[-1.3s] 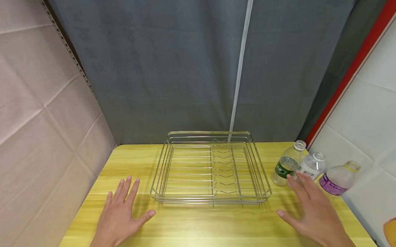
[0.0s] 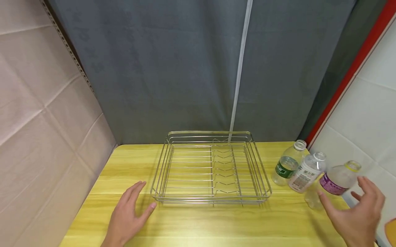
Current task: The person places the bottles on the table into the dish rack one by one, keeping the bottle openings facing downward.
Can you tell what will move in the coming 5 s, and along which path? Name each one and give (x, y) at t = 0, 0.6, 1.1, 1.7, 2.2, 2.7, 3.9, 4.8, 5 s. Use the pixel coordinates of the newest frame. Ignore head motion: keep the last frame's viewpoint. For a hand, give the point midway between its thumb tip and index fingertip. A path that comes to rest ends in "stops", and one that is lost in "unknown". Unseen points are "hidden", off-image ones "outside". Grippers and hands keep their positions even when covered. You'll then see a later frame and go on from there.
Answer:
clear bottle with purple label: (332, 185) (332, 185) (333, 186) (321, 187) (302, 185) (283, 186) (237, 207) (226, 198) (223, 192)
left hand: (149, 194) (150, 195) (151, 196) (154, 198) (158, 199) (166, 200) (208, 211) (206, 205) (201, 200)
right hand: (341, 184) (340, 184) (340, 185) (325, 185) (304, 185) (279, 184) (236, 211) (233, 205) (241, 201)

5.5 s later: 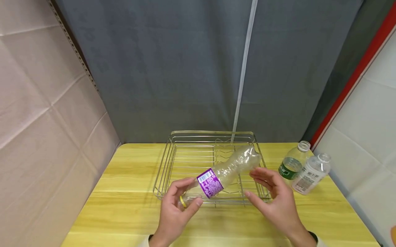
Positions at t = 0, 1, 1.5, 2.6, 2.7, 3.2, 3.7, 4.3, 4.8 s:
clear bottle with purple label: (220, 177) (227, 177) (217, 153) (182, 134) (181, 135) (181, 140) (178, 141) stops
left hand: (196, 193) (201, 199) (180, 195) (158, 189) stops
right hand: (252, 182) (229, 175) (218, 152) (181, 130) (181, 132) (181, 135) (181, 139) (180, 140) (183, 138)

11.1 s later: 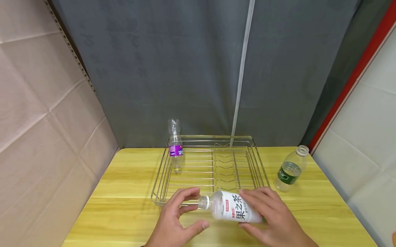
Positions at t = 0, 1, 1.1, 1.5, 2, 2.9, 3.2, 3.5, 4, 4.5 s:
bottle with white and pink label: (234, 207) (222, 208) (221, 206) (217, 192) (221, 189) (221, 180) (217, 166) (210, 154) (199, 144) (191, 146)
left hand: (204, 208) (208, 211) (205, 208) (195, 203) (200, 203) (196, 197) (181, 190) (165, 185) (154, 186) (154, 188)
right hand: (239, 210) (230, 212) (234, 206) (248, 186) (235, 187) (227, 179) (223, 166) (214, 153) (200, 142) (192, 142)

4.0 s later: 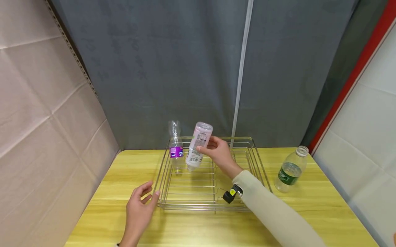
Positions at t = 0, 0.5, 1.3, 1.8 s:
bottle with white and pink label: (199, 145) (191, 147) stops
right hand: (200, 143) (192, 143) (191, 145) (195, 145)

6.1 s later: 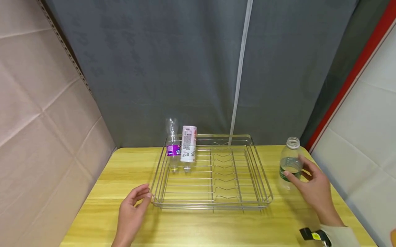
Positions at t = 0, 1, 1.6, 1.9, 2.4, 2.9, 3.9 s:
clear bottle with green label: (290, 165) (256, 189) (229, 210) (224, 213) (222, 202) (213, 197) (218, 190)
left hand: (149, 190) (183, 204) (203, 210) (207, 212) (198, 205) (184, 205) (184, 205)
right hand: (294, 164) (255, 187) (225, 209) (221, 213) (228, 199) (241, 186) (238, 177)

